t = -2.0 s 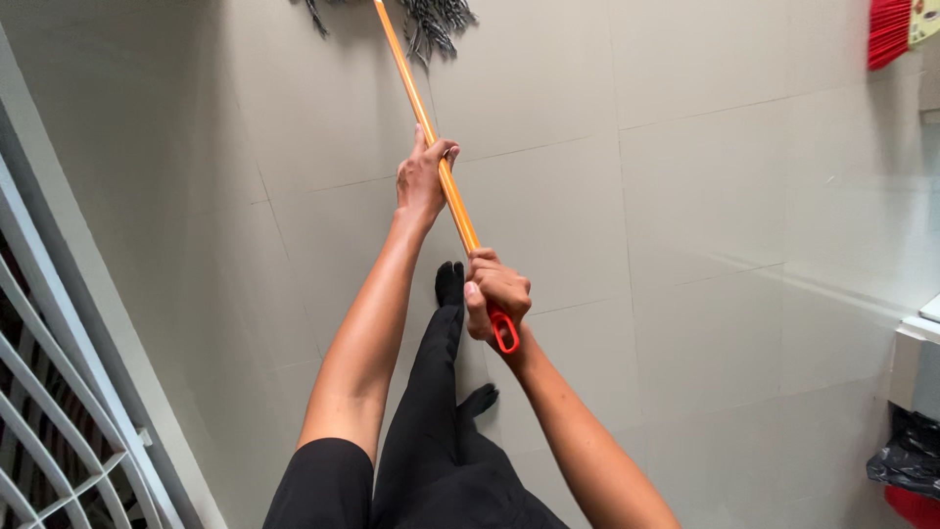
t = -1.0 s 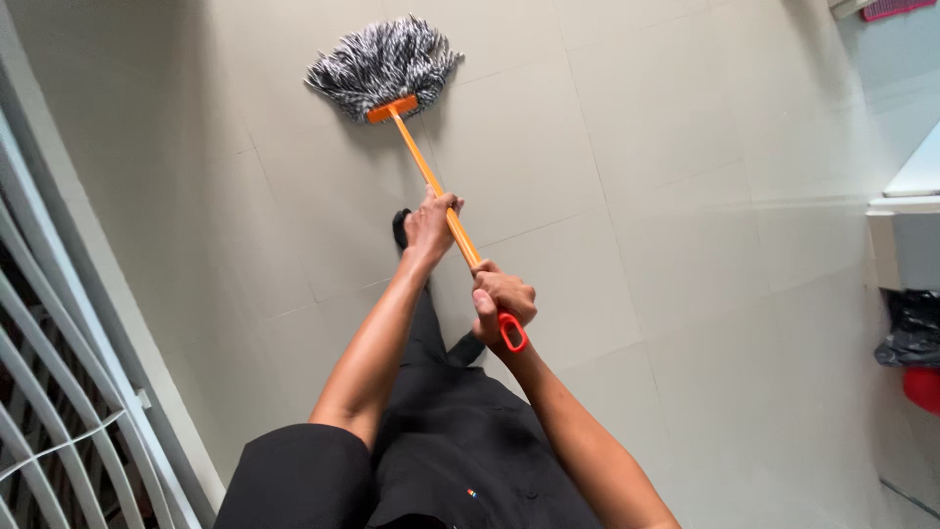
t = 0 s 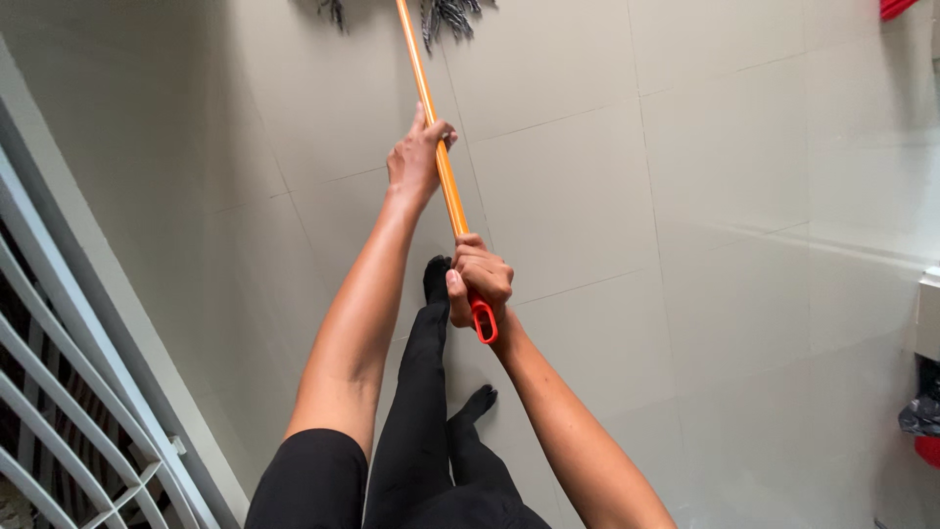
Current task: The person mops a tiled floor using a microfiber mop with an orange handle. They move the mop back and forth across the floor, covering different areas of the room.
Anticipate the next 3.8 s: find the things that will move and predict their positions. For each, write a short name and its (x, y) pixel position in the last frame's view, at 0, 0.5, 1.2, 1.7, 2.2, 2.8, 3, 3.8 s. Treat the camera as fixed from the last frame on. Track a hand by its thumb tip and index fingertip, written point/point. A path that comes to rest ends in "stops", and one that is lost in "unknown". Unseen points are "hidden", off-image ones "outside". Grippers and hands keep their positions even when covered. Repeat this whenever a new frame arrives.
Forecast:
string mop with orange handle: (423, 91) (412, 264) (405, 236) (381, 84) (377, 163) (386, 307) (376, 259) (339, 73)
left hand: (454, 135)/(448, 138) (458, 268)/(446, 270) (449, 255)/(440, 259) (427, 152)/(416, 155) (425, 203)/(418, 202) (435, 305)/(429, 301) (431, 278)/(423, 278) (393, 124)/(384, 127)
right hand: (456, 270)/(471, 289) (467, 436)/(480, 452) (457, 436)/(469, 446) (437, 287)/(452, 301) (432, 362)/(443, 371) (443, 506)/(456, 509) (440, 465)/(455, 471) (396, 242)/(413, 258)

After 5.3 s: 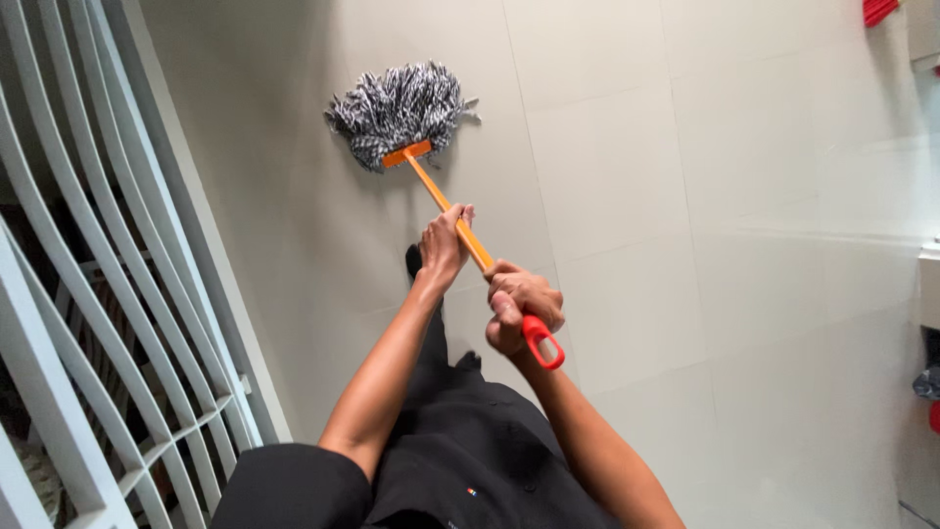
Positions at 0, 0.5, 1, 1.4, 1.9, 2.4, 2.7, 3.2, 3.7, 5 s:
string mop with orange handle: (435, 193) (451, 126) (493, 39) (472, 35) (467, 104) (380, 103) (381, 50) outside outside outside
left hand: (471, 208)/(467, 221) (483, 150)/(480, 159) (518, 59)/(510, 70) (468, 145)/(451, 103) (507, 190)/(498, 165) (450, 196)/(452, 216) (447, 154)/(449, 182) (468, 35)/(477, 75) (468, 53)/(485, 100) (481, 24)/(474, 85)
right hand: (504, 290)/(515, 311) (519, 283)/(528, 307) (586, 215)/(586, 241) (537, 133)/(535, 156) (474, 160)/(481, 171) (386, 158)/(404, 159) (384, 117)/(405, 120) (395, 35)/(416, 37) (387, 67)/(418, 66) (381, 41)/(414, 46)

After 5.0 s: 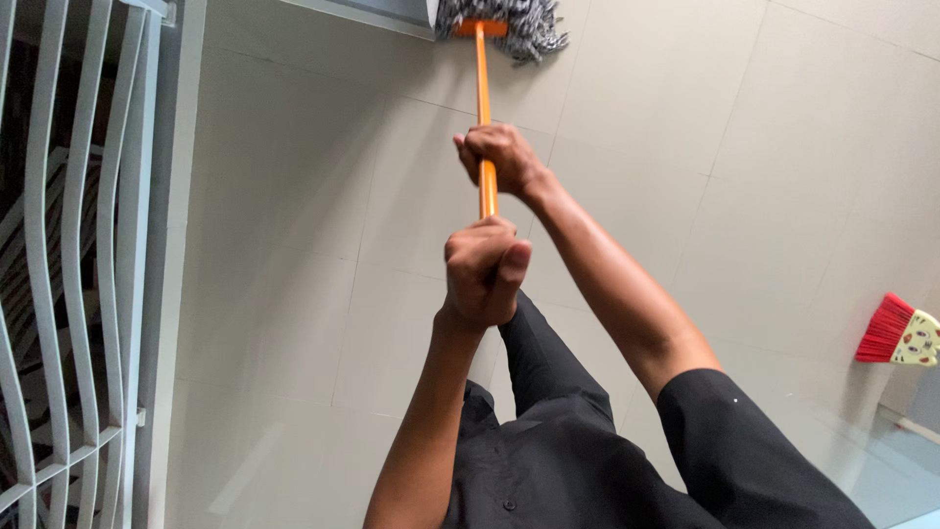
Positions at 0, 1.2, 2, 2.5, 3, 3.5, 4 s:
string mop with orange handle: (483, 97) (410, 297) (504, 89) (502, 151) (462, 266) (492, 175) (539, 162)
left hand: (527, 243)/(502, 273) (444, 420)/(433, 438) (529, 250)/(505, 277) (546, 287)/(522, 317) (485, 389)/(457, 410) (513, 326)/(481, 358) (575, 234)/(549, 261)
right hand: (456, 140)/(484, 157) (407, 278)/(426, 283) (485, 154)/(505, 165) (482, 186)/(506, 201) (445, 262)/(469, 279) (469, 187)/(487, 209) (520, 130)/(538, 147)

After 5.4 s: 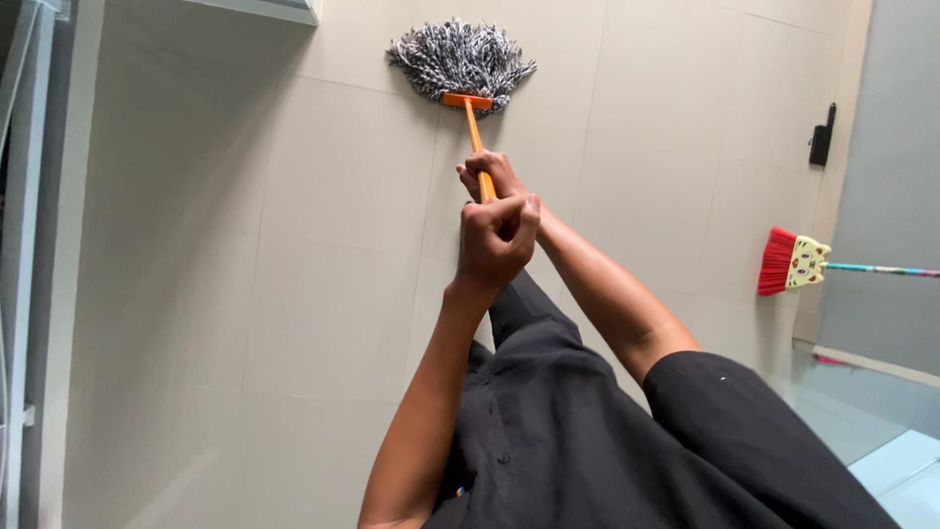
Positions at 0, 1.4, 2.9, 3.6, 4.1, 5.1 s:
string mop with orange handle: (476, 137) (495, 84) (543, 30) (525, 163) (547, 61) (587, 7)
left hand: (533, 195)/(513, 232) (546, 150)/(524, 194) (586, 102)/(567, 131) (562, 247)/(546, 288) (582, 133)/(561, 165) (638, 60)/(622, 90)
right hand: (459, 174)/(470, 168) (469, 136)/(495, 147) (516, 92)/(534, 91) (492, 198)/(511, 209) (514, 131)/(524, 133) (549, 72)/(565, 78)

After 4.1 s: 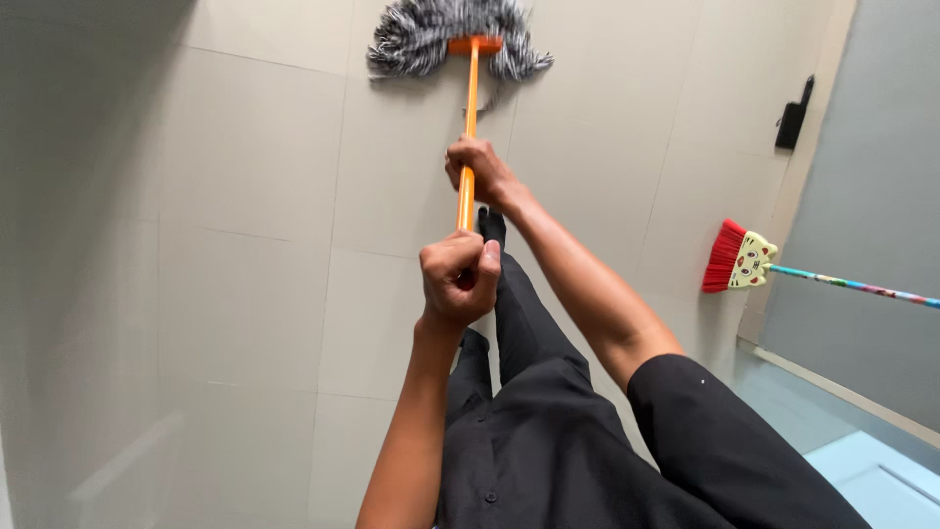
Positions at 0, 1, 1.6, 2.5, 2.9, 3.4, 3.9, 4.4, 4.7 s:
string mop with orange handle: (472, 115) (522, 34) (491, 191) (555, 40) (565, 15) (552, 50) (545, 191) (537, 195) (540, 146)
left hand: (491, 241)/(470, 274) (564, 135)/(547, 169) (522, 324)/(497, 353) (597, 152)/(572, 178) (606, 114)/(584, 146) (615, 206)/(577, 222) (555, 261)/(554, 252) (547, 261)/(536, 212) (551, 208)/(542, 192)
right hand: (452, 166)/(463, 170) (494, 89)/(510, 98) (464, 214)/(482, 223) (526, 95)/(541, 102) (532, 91)/(552, 70) (527, 158)/(543, 168) (543, 295)/(545, 293) (525, 307)/(529, 323) (538, 259)/(527, 275)

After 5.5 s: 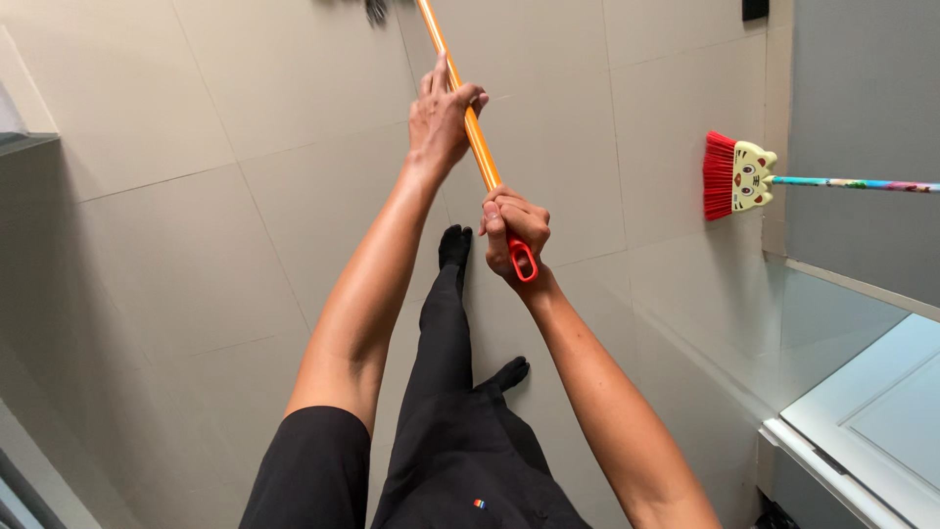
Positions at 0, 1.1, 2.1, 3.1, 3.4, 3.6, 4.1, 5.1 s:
string mop with orange handle: (452, 76) (464, 217) (475, 66) (504, 236) (521, 186) (518, 173) (513, 182) (531, 184)
left hand: (485, 97)/(478, 95) (510, 235)/(494, 235) (496, 128)/(493, 112) (538, 207)/(524, 211) (548, 174)/(533, 187) (552, 175)/(545, 178) (554, 179)/(545, 186) (568, 176)/(551, 177)
right hand: (493, 202)/(498, 233) (523, 392)/(525, 411) (523, 216)/(534, 242) (566, 362)/(567, 375) (583, 338)/(568, 349) (594, 333)/(577, 351) (584, 318)/(575, 346) (609, 364)/(612, 396)

